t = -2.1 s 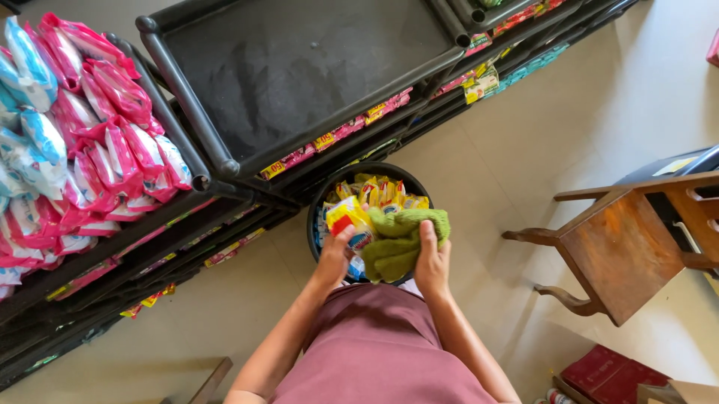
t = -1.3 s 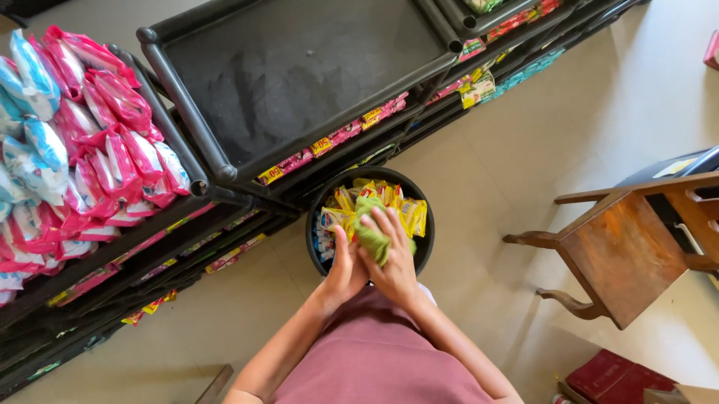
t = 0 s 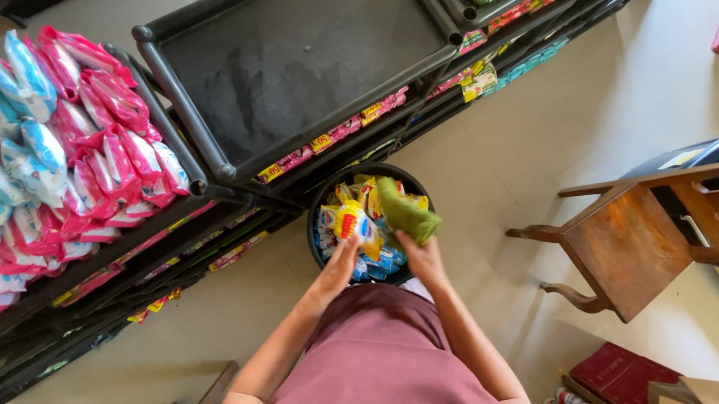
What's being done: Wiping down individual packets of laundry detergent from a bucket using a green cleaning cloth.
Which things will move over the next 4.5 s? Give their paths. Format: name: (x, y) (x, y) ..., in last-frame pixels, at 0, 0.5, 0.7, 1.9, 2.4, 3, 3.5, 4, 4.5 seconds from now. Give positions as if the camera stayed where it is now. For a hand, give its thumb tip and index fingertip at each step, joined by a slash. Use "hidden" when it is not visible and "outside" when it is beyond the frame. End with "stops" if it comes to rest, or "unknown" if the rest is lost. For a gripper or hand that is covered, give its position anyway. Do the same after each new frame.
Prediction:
green cleaning cloth: (407, 213) (381, 218) (389, 216) (390, 227) (388, 237) (394, 221) (394, 226) (388, 224) (385, 227)
yellow detergent packet: (357, 229) (360, 217) (366, 213) (363, 217) (365, 217) (367, 221) (367, 223) (364, 220) (360, 222)
left hand: (355, 234)/(375, 223) (357, 222)/(391, 208) (351, 215)/(390, 203) (359, 225)/(380, 211) (355, 220)/(382, 207) (365, 225)/(385, 215) (366, 223)/(382, 219) (358, 218)/(386, 217) (354, 222)/(380, 215)
right hand: (396, 235)/(399, 218) (375, 243)/(373, 206) (382, 235)/(381, 200) (384, 221)/(381, 225) (390, 213)/(391, 232) (392, 215)/(388, 222) (388, 227)/(387, 231) (379, 222)/(382, 216) (379, 234)/(377, 226)

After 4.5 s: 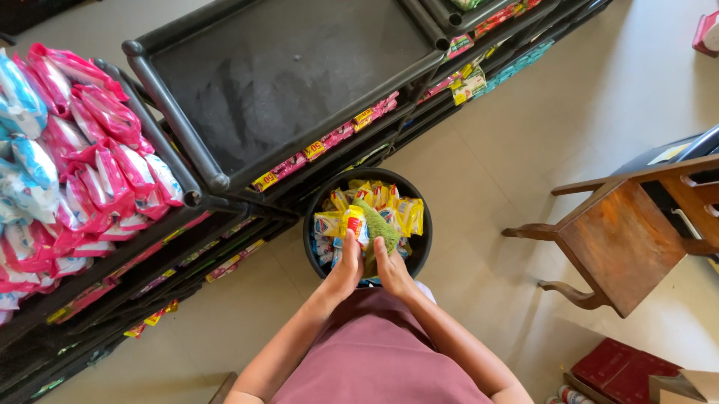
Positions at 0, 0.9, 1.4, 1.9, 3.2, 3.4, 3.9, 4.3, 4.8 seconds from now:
green cleaning cloth: (380, 229) (373, 230) (376, 228) (371, 232) (384, 251) (400, 231) (416, 209) (381, 243) (432, 232)
yellow detergent packet: (354, 226) (348, 223) (350, 222) (348, 220) (358, 222) (361, 221) (373, 215) (369, 223) (350, 234)
left hand: (348, 225)/(374, 218) (365, 235)/(382, 221) (365, 241)/(389, 241) (355, 230)/(371, 218) (356, 231)/(355, 215) (363, 241)/(365, 235) (376, 254)/(359, 214) (347, 220)/(376, 229) (355, 206)/(369, 214)
right hand: (374, 237)/(372, 229) (360, 232)/(360, 223) (374, 244)/(367, 215) (364, 257)/(358, 224) (392, 227)/(384, 225) (388, 228)/(398, 214) (392, 224)/(400, 214) (367, 263)/(355, 233) (433, 237)/(436, 228)

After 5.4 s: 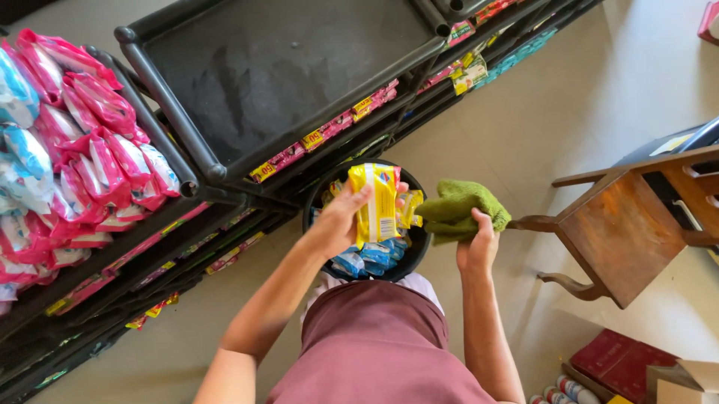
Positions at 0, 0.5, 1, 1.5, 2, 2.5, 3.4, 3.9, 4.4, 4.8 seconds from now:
green cleaning cloth: (461, 211) (393, 206) (367, 218) (364, 223) (363, 226) (360, 226) (368, 218) (369, 221) (383, 221) (383, 234)
yellow detergent packet: (374, 202) (366, 189) (345, 208) (342, 201) (339, 195) (337, 199) (340, 205) (341, 206) (347, 210) (356, 224)
left hand: (371, 185)/(382, 172) (357, 188)/(382, 188) (325, 202)/(369, 194) (322, 203)/(363, 195) (318, 202)/(357, 195) (321, 207)/(358, 201) (327, 212)/(372, 204) (330, 207)/(362, 204) (345, 212)/(359, 215) (339, 212)/(364, 223)
right hand: (480, 212)/(487, 201) (375, 230)/(386, 215) (358, 247)/(361, 212) (357, 250)/(358, 217) (352, 256)/(354, 223) (348, 253)/(348, 220) (361, 235)/(362, 203) (355, 229)/(368, 198) (369, 221)/(379, 206) (354, 243)/(366, 222)

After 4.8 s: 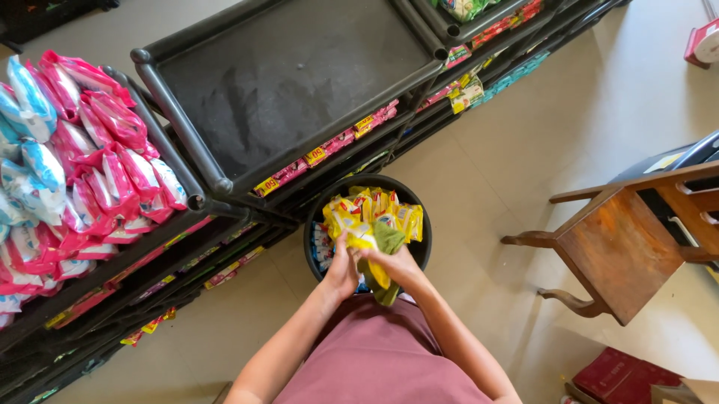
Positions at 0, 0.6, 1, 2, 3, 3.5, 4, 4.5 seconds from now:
green cleaning cloth: (386, 247) (388, 259) (427, 232) (366, 245) (363, 251) (360, 255) (360, 249) (363, 245)
yellow detergent packet: (359, 237) (361, 258) (351, 235) (338, 225) (364, 271) (336, 232) stops
left hand: (344, 224)/(368, 236) (333, 230)/(353, 226) (335, 220)/(355, 211) (323, 224)/(369, 224) (329, 232)/(372, 234) (311, 231)/(357, 227) (319, 229)/(365, 227) (323, 234)/(369, 232)
right hand: (358, 255)/(370, 235) (365, 286)/(376, 244) (433, 225)/(428, 216) (355, 282)/(350, 245) (359, 258)/(349, 234) (358, 283)/(349, 252) (352, 272)/(350, 239) (352, 256)/(353, 227)

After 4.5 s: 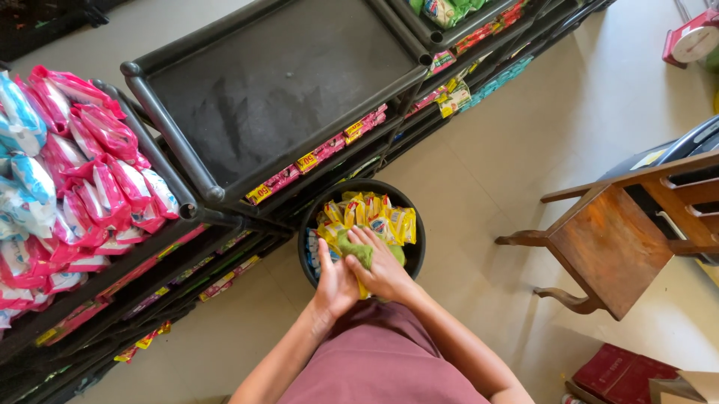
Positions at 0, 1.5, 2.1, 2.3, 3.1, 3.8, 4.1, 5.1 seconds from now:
green cleaning cloth: (359, 249) (354, 246) (394, 254) (400, 247) (419, 246) (367, 261) (365, 260) (367, 252)
yellow detergent packet: (336, 240) (333, 240) (365, 250) (368, 251) (364, 257) (334, 239) (334, 240) (352, 252)
left hand: (320, 239)/(365, 236) (319, 238)/(360, 231) (359, 248)/(356, 241) (341, 236)/(363, 241) (359, 248)/(369, 242) (321, 242)/(365, 239) (332, 246)/(375, 245) (331, 238)/(376, 235)
right hand: (349, 260)/(349, 231) (347, 254)/(345, 229) (381, 218)/(387, 233) (379, 229)/(384, 229) (446, 235)/(443, 234) (358, 295)/(352, 265) (356, 285)/(351, 250) (361, 259)/(360, 231)

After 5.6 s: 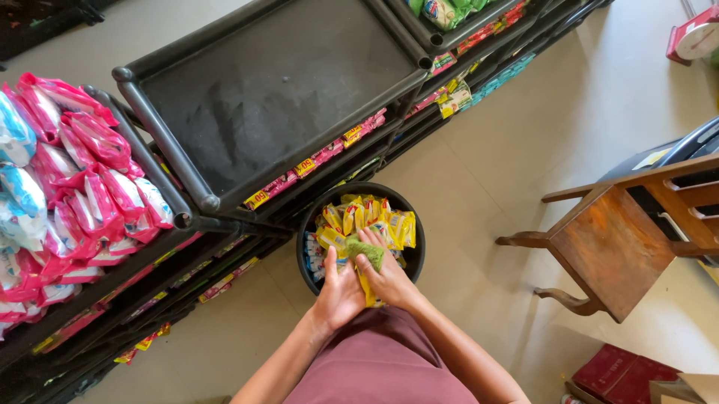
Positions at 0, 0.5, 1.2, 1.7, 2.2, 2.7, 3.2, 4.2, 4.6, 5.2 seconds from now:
green cleaning cloth: (364, 250) (361, 256) (363, 251) (361, 258) (358, 255) (379, 247) (383, 263) (396, 261) (393, 257) (364, 245)
yellow detergent packet: (351, 258) (332, 244) (349, 261) (332, 242) (332, 240) (353, 243) (356, 266) (357, 258) (360, 253) (357, 267)
left hand: (332, 248)/(378, 242) (326, 246)/(371, 241) (334, 244)/(370, 239) (329, 239)/(370, 241) (325, 239)/(364, 236) (336, 232)/(360, 223) (330, 248)/(355, 249) (338, 233)/(346, 223) (331, 231)/(357, 227) (334, 233)/(370, 230)
right hand: (359, 258)/(359, 232) (355, 268)/(355, 235) (360, 259)/(359, 231) (354, 280)/(352, 247) (349, 277)/(348, 244) (368, 244)/(370, 234) (368, 245)/(368, 240) (388, 252)/(386, 254) (400, 238)/(402, 250) (362, 266)/(360, 235)

